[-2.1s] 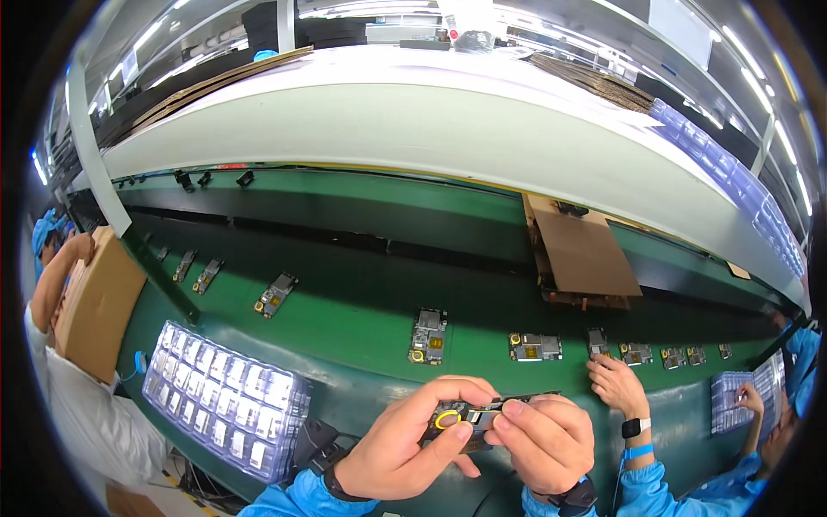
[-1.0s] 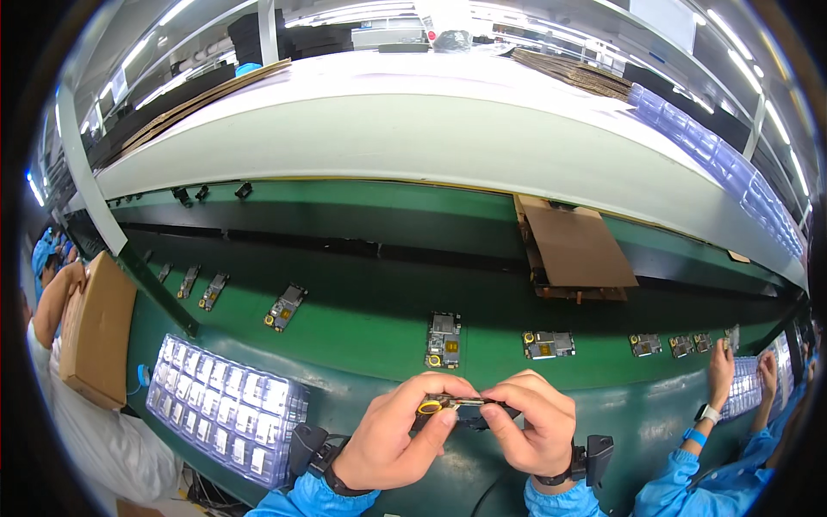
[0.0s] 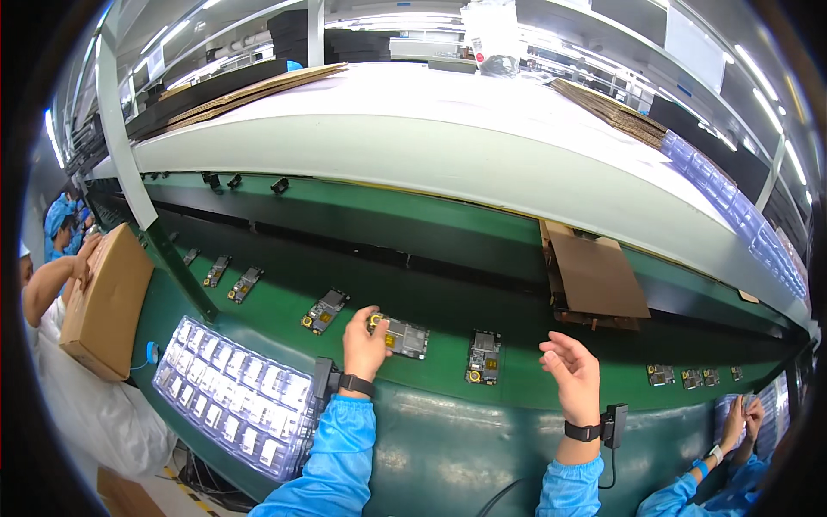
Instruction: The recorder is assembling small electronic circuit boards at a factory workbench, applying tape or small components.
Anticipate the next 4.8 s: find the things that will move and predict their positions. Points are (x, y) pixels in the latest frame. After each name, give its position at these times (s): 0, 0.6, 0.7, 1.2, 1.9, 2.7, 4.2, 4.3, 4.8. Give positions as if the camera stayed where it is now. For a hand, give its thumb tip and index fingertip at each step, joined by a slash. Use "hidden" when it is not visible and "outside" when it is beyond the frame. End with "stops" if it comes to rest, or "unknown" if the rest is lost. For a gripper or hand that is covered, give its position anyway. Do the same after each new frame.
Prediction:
circuit board with yellow ring: (399, 337) (372, 349) stops
circuit board with yellow ring: (326, 310) (326, 310) (326, 310) (326, 310) (326, 310) (326, 310) (478, 488) (476, 491) (471, 492)
small metal shield cover: (395, 327) hidden hidden hidden hidden hidden (463, 351) stops
small metal shield cover: hidden hidden hidden hidden hidden (300, 361) (481, 482) (480, 485) (491, 486)
left hand: (386, 322)/(375, 307) (455, 347)/(448, 319) (496, 377)/(495, 350) outside outside outside/(482, 499) (453, 481)/(470, 469) stops
right hand: (546, 355)/(551, 334) (470, 392)/(468, 378) (444, 395)/(445, 378) (292, 412)/(286, 407) (231, 363)/(223, 357) (309, 367)/(309, 358) (481, 501)/(482, 490) (480, 503)/(481, 491) (493, 505)/(484, 494)

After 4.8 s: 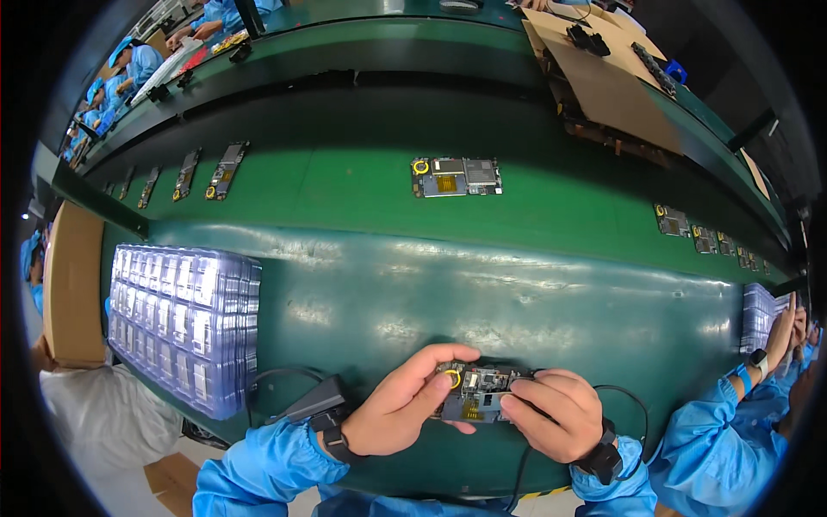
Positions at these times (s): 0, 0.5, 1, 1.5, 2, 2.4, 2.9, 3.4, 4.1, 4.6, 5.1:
circuit board with yellow ring: (483, 393) (488, 416) (490, 419) (486, 419) (479, 420) (469, 424) (460, 428) (448, 434) (457, 434) (455, 421) (458, 421)
small metal shield cover: (512, 385) (493, 411) (490, 413) (485, 412) (479, 412) (469, 418) (457, 419) (447, 425) (449, 425) (447, 412) (453, 412)
left hand: (452, 383)/(476, 355) (468, 425)/(478, 385) (472, 430)/(483, 391) (468, 432)/(479, 395) (462, 432)/(472, 397) (452, 428)/(458, 403) (445, 429)/(447, 406) (436, 431)/(435, 413) (435, 432)/(441, 412) (431, 413)/(438, 382) (442, 418)/(439, 376)
right hand: (516, 413)/(504, 400) (506, 425)/(504, 414) (507, 430)/(503, 418) (505, 431)/(499, 417) (499, 433)/(492, 419) (491, 432)/(482, 424) (482, 436)/(472, 428) (468, 439)/(460, 431) (464, 435)/(464, 418) (464, 424)/(461, 401) (473, 419)/(466, 400)

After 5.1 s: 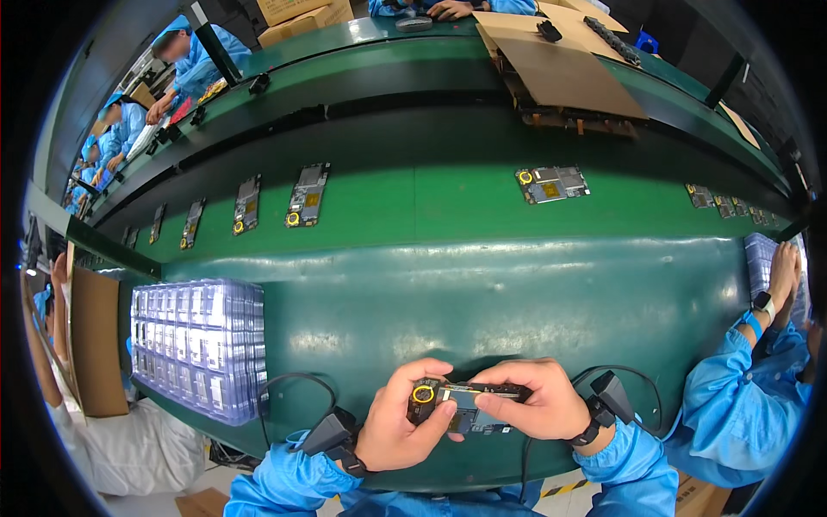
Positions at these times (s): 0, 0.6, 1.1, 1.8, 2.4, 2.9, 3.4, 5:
circuit board with yellow ring: (468, 406) (476, 413) (489, 410) (467, 359) (472, 340) (447, 289) hidden hidden
small metal shield cover: (461, 397) (469, 395) (481, 398) (462, 343) hidden hidden hidden hidden
left hand: (451, 404)/(445, 362) (454, 397)/(464, 359) (472, 402)/(476, 380) (449, 340)/(447, 313) (463, 328)/(446, 287) (443, 300)/(402, 259) (440, 298)/(426, 283) (453, 289)/(440, 260)
right hand: (482, 403)/(474, 384) (497, 390)/(476, 385) (499, 403)/(494, 391) (483, 381)/(482, 327) (492, 366)/(495, 309) (487, 308)/(492, 251) (226, 307)/(214, 295) (377, 265)/(357, 259)

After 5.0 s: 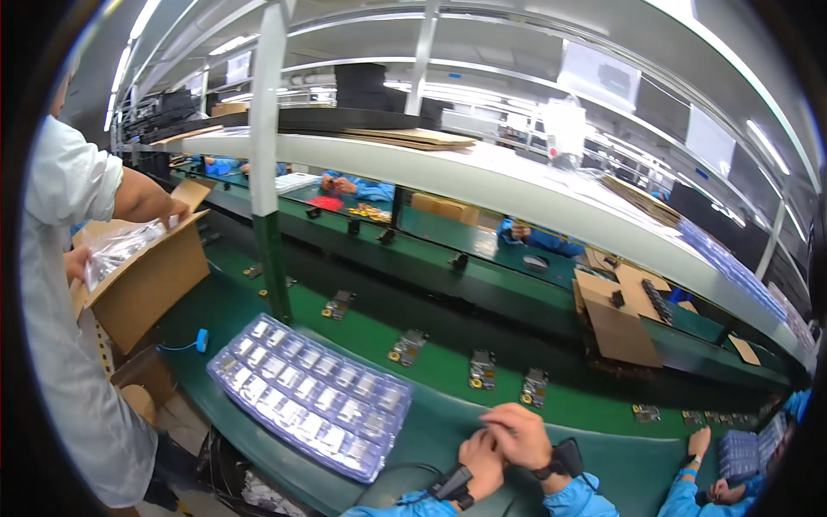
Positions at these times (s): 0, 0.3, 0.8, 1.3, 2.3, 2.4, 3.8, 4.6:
circuit board with yellow ring: hidden (506, 448) (496, 454) (498, 399) (550, 401) stops
circuit board with yellow ring: (482, 370) (482, 370) (477, 364) (503, 435) (537, 473) (538, 472) (529, 463) (524, 463)
small metal shield cover: hidden (502, 440) (498, 447) (515, 430) (549, 396) stops
left hand: (502, 461)/(500, 440) (485, 440)/(476, 417) (477, 376)/(454, 349) (482, 420)/(471, 401) (510, 482)/(514, 482) (509, 483)/(513, 482) (504, 490)/(511, 475) (499, 490)/(501, 476)
right hand: (493, 425)/(484, 418) (517, 474)/(530, 437) (513, 475)/(521, 442) (508, 423)/(523, 391) (529, 497)/(525, 482) (531, 496)/(526, 481) (524, 502)/(523, 490) (513, 505)/(517, 495)

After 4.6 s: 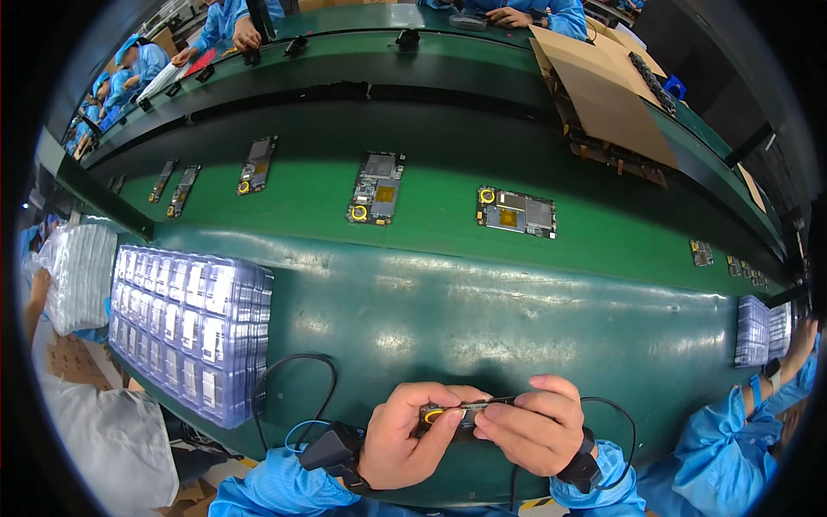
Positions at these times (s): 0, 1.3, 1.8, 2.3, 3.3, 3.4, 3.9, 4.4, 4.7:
circuit board with yellow ring: (468, 416) (465, 414) (455, 416) (451, 414) (439, 411) (433, 411) (434, 394) (440, 365) (415, 268)
small metal shield cover: (472, 410) (468, 405) (456, 406) (449, 404) (425, 397) (415, 396) (409, 387) (405, 377) (368, 272)
left hand: (451, 415)/(449, 396) (449, 416)/(441, 405) (443, 409)/(440, 402) (438, 409)/(433, 405) (416, 392)/(413, 363) (410, 394)/(406, 366) (407, 384)/(403, 346) (412, 370)/(407, 324) (347, 302)/(329, 271)
right hand: (480, 431)/(481, 425) (492, 418)/(482, 413) (482, 420)/(471, 415) (476, 420)/(464, 411) (444, 398)/(439, 384) (436, 404)/(432, 383) (435, 390)/(431, 372) (424, 388)/(429, 348) (419, 298)/(407, 256)

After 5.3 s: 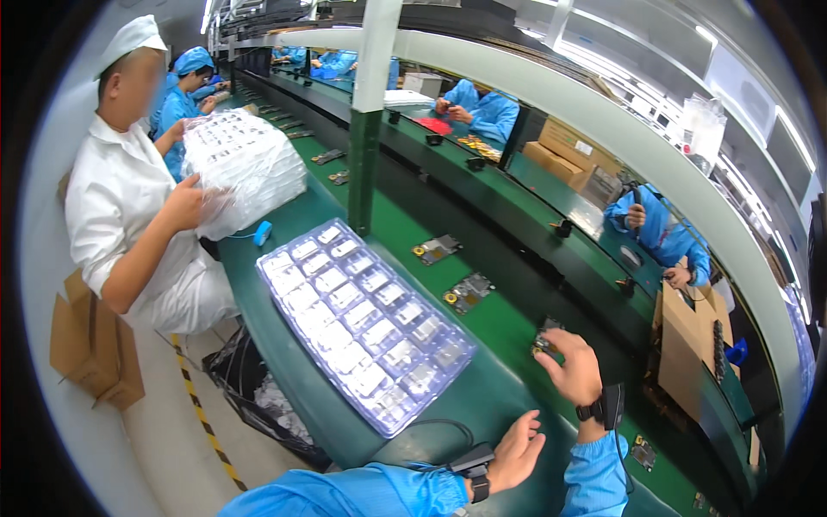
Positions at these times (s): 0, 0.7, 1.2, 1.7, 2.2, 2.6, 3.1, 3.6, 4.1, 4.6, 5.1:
circuit board with yellow ring: (575, 413) (600, 395) stops
circuit board with yellow ring: (548, 339) (548, 339) (548, 339) (548, 339) (578, 361) (556, 448) (560, 477) (550, 475) stops
small metal shield cover: hidden hidden hidden (528, 478) (559, 458) (569, 470) (530, 497) (518, 494) stops
left hand: (541, 435)/(532, 411) (548, 449)/(547, 430) (537, 435)/(542, 422) (537, 470)/(547, 446) (561, 370)/(546, 348) (530, 424)/(536, 411) (516, 485)/(532, 477) (508, 491)/(526, 479) (507, 491)/(524, 482) (501, 492)/(514, 484) (509, 490)/(519, 484)
right hand: (539, 358)/(547, 335) (309, 309)/(308, 296) (464, 385)/(462, 376) (532, 493)/(537, 482) (554, 468)/(562, 458) (564, 481)/(574, 471) (523, 510)/(529, 499) (518, 507)/(525, 495) stops

